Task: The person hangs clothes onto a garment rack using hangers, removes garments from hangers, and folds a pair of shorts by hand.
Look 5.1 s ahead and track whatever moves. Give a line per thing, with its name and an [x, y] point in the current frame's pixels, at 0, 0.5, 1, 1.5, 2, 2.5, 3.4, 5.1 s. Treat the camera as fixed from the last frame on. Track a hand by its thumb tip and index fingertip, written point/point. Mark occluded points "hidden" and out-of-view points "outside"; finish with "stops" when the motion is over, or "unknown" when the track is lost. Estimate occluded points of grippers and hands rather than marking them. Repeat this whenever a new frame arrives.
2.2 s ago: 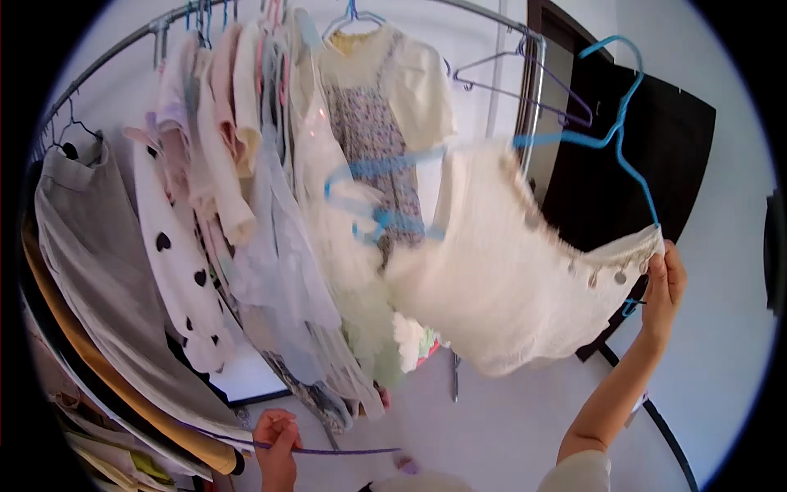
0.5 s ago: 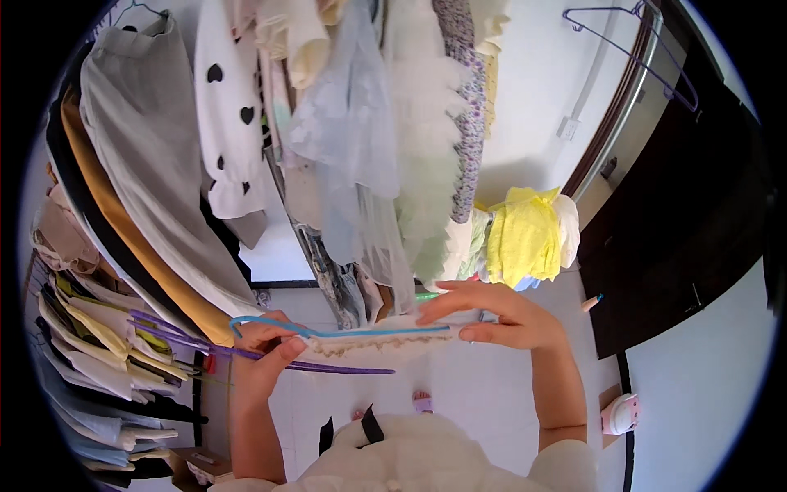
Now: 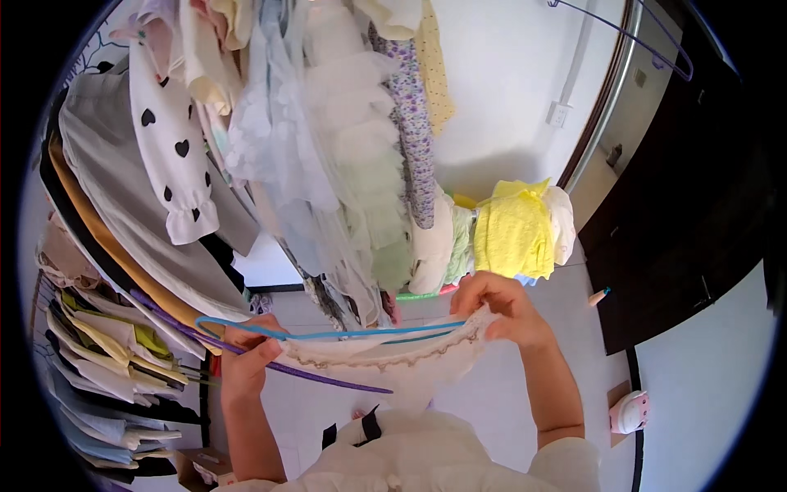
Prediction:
white sleeveless top with beaded neckline: [393, 367] [371, 340] [377, 360] [344, 349] [338, 354] [348, 368] [359, 370] [346, 490]
blue hanger: [344, 335] [360, 295] [402, 322] [630, 33] outside [594, 8] stops
purple hangers: [258, 359] [287, 353] [290, 348] [296, 354] [299, 373] [290, 380] [323, 400] outside
left hand: [280, 346]/[281, 343] [283, 325]/[282, 317] [320, 327]/[323, 326] [297, 331]/[294, 324] [289, 357]/[286, 347] [298, 353]/[304, 354] [291, 378]/[300, 370] outside
right hand: [476, 333]/[472, 307] [499, 306]/[506, 279] [521, 326]/[511, 324] [707, 152]/[690, 144] [651, 5]/[639, 3] [660, 51]/[662, 40] [414, 378]/[405, 374] [359, 459]/[340, 442]

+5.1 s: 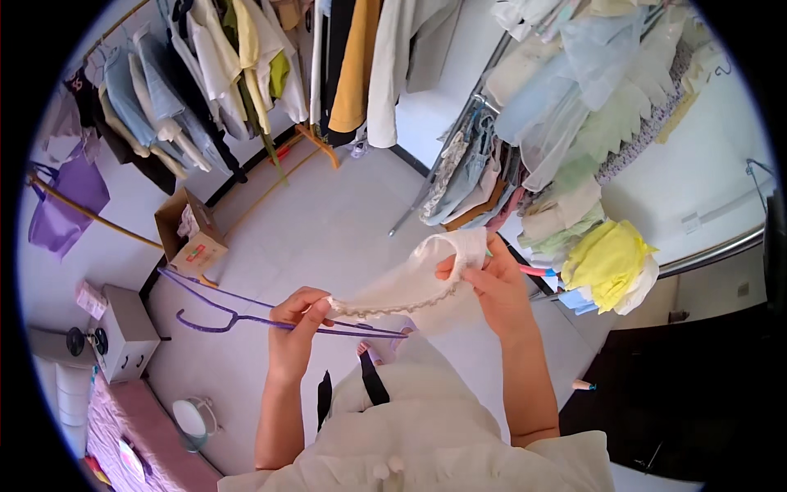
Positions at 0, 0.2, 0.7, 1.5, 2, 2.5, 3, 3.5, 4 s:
white sleeveless top with beaded neckline: [412, 293] [383, 295] [397, 255] [466, 253] [456, 273] [430, 271] [415, 274] [362, 273] [401, 282]
purple hangers: [271, 317] [265, 333] [234, 302] [430, 262] [430, 287] [406, 291] [383, 285] [341, 286] [366, 280]
light blue denim pants: hidden hidden hidden hidden hidden hidden [503, 230] [536, 292] [493, 312]
pink hanger: hidden hidden hidden hidden hidden hidden hidden [544, 267] [483, 289]
left hand: [325, 301]/[331, 302] [302, 304]/[309, 305] [277, 252]/[282, 260] [476, 274]/[442, 223] [430, 258]/[420, 256] [396, 257]/[388, 257] [384, 257]/[378, 254] [364, 267]/[362, 266] [401, 290]/[406, 265]
right hand: [472, 266]/[460, 242] [453, 253]/[453, 245] [461, 188]/[457, 163] [477, 264]/[475, 242] [485, 210]/[487, 205] [485, 192]/[496, 188] [506, 240]/[509, 235] [572, 330]/[572, 321] [559, 333]/[555, 315]

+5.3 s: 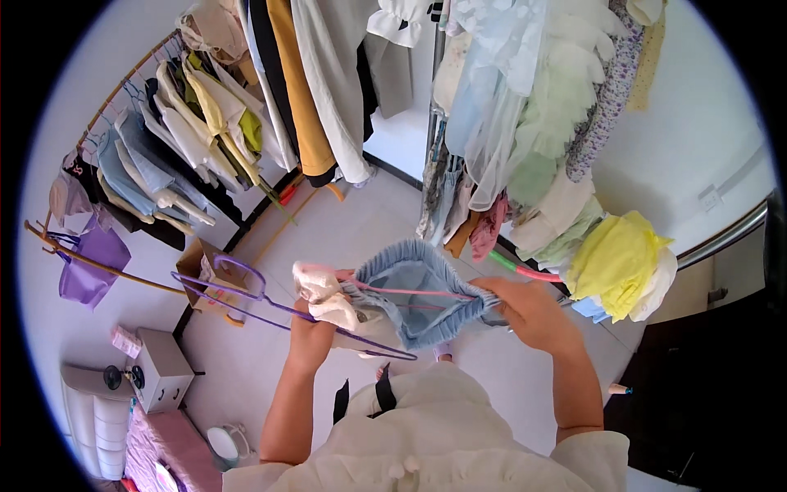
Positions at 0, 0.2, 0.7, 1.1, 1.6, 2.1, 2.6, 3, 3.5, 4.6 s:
white sleeveless top with beaded neckline: [330, 301] [335, 313] [325, 333] [333, 334] [356, 316] [359, 293] [327, 280] [317, 290] [331, 284] [345, 424]
purple hangers: [277, 307] [292, 309] [288, 327] [298, 340] [318, 311] [331, 296] [330, 312] [330, 324] [321, 306] [302, 435]
light blue denim pants: [418, 295] [416, 309] [398, 298] [391, 313] [424, 314] [434, 306] [415, 298] [410, 313] [422, 287] [372, 342]
pink hanger: [406, 292] [391, 301] [387, 291] [395, 296] [466, 311] hidden hidden hidden hidden hidden
left hand: [343, 307]/[345, 287] [344, 312]/[343, 292] [293, 297]/[289, 288] [291, 299]/[285, 282] [337, 289]/[330, 272] [348, 274]/[342, 260] [343, 275]/[338, 266] [336, 288]/[324, 274] [345, 274]/[334, 256] [322, 410]/[295, 396]
right hand: [497, 305]/[473, 278] [490, 313]/[465, 293] [501, 302]/[504, 291] [505, 338]/[509, 320] [568, 344]/[558, 332] unknown

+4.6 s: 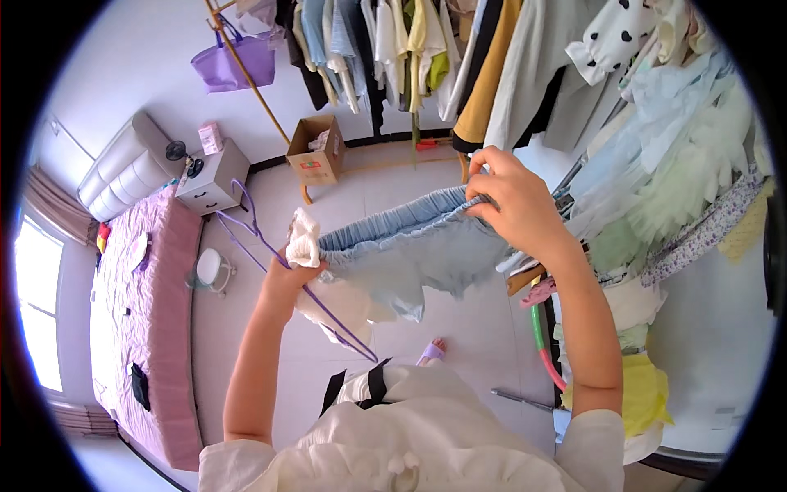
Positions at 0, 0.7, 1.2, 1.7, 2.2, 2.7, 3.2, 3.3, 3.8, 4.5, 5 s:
white sleeveless top with beaded neckline: [326, 295] [201, 391] [160, 405] [142, 383] [119, 387] [114, 398] [137, 429] [141, 430] [148, 431] [144, 450] [128, 420]
purple hangers: [289, 271] [181, 389] [147, 411] [148, 391] [109, 394] [108, 408] [131, 434] [138, 435] [139, 443] [144, 455] [124, 427]
light blue denim pants: [412, 246] [216, 352] [165, 362] [156, 323] [126, 357] [119, 361] [130, 363] [129, 361] [120, 374] [126, 393] [112, 365]
left hand: [324, 266]/[315, 242] [182, 372]/[180, 359] [144, 388]/[144, 387] [150, 379]/[146, 373] [93, 380]/[94, 380] [83, 392]/[85, 388] [117, 423]/[120, 424] [123, 426]/[126, 426] [126, 437]/[128, 434] [133, 447]/[134, 448] [113, 420]/[116, 424]
right hand: [476, 208]/[480, 195] [224, 285]/[228, 281] [168, 316]/[159, 304] [141, 370]/[135, 364] [180, 309]/[179, 308] [167, 310]/[169, 320] [149, 290]/[150, 295] [142, 286]/[142, 292] [116, 310]/[120, 313] [120, 329]/[124, 334] [113, 298]/[117, 303]

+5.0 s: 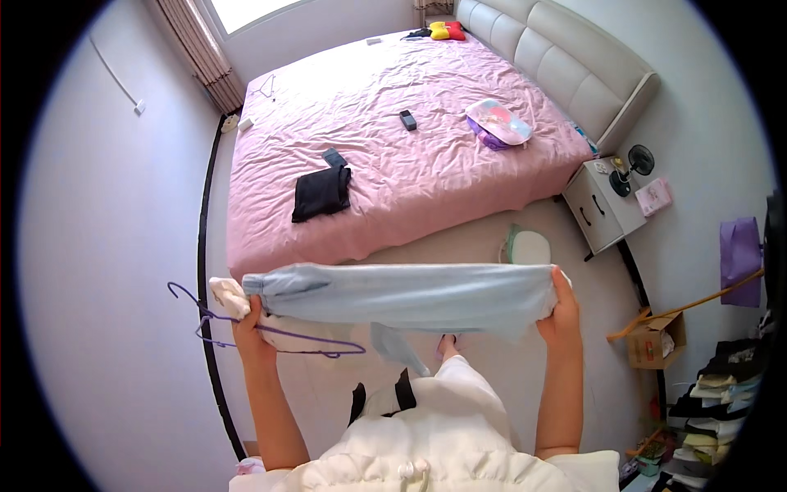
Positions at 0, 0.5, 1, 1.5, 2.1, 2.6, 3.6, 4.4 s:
white sleeveless top with beaded neckline: [289, 335] [325, 235] [349, 158] [358, 111] [383, 95] [419, 60] [450, 109] [449, 63]
purple hangers: [264, 330] [336, 147] [351, 72] [364, 42] [390, 32] [438, 27] [443, 67] [446, 31]
light blue denim pants: [406, 298] [418, 188] [426, 129] [431, 89] [455, 85] [471, 102] [514, 72] [511, 71]
left hand: [253, 295]/[246, 283] [285, 183]/[282, 184] [318, 112]/[320, 115] [347, 74]/[350, 76] [370, 49]/[373, 53] [430, 64]/[431, 60] [459, 105]/[468, 102] [463, 45]/[463, 41]
right hand: [560, 270]/[545, 269] [522, 208]/[519, 207] [524, 141]/[515, 147] [528, 98]/[519, 109] [560, 134]/[548, 134] [548, 133]/[558, 133] [550, 61]/[550, 68] [568, 77]/[571, 77]

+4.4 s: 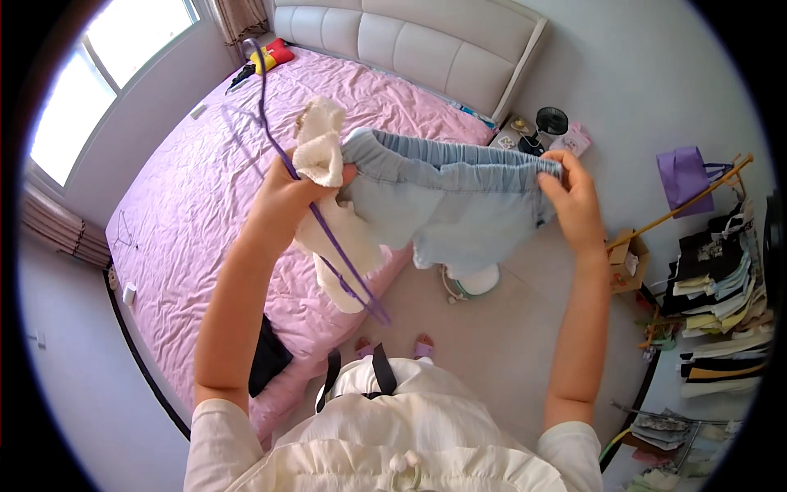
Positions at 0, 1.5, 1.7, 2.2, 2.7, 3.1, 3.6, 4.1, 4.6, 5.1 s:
white sleeveless top with beaded neckline: [334, 228] [290, 292] [292, 280] [327, 277] [406, 283] [410, 285] [351, 279] [345, 296] [360, 289] [395, 281]
purple hangers: [314, 212] [294, 303] [298, 301] [340, 294] [296, 319] [146, 193] [176, 149] stops
light blue denim pants: [449, 203] [450, 286] [423, 293] [360, 294] [410, 320] [417, 330] [386, 314] [385, 310] [408, 306] [424, 325]
left hand: [341, 176]/[332, 155] [277, 281]/[269, 278] [280, 274]/[274, 268] [335, 280]/[335, 263] [282, 311]/[289, 309] [124, 209]/[121, 216] [352, 308]/[352, 257] [369, 302]/[366, 269] [348, 312]/[348, 292] [348, 291]/[365, 296]
right hand: [538, 173]/[538, 166] [544, 255]/[536, 244] [487, 261]/[483, 257] [352, 317]/[352, 307] [437, 285]/[444, 288] [446, 292]/[446, 294] [381, 308]/[389, 304] [376, 318]/[381, 312] [400, 321]/[405, 308] [424, 318]/[429, 307]

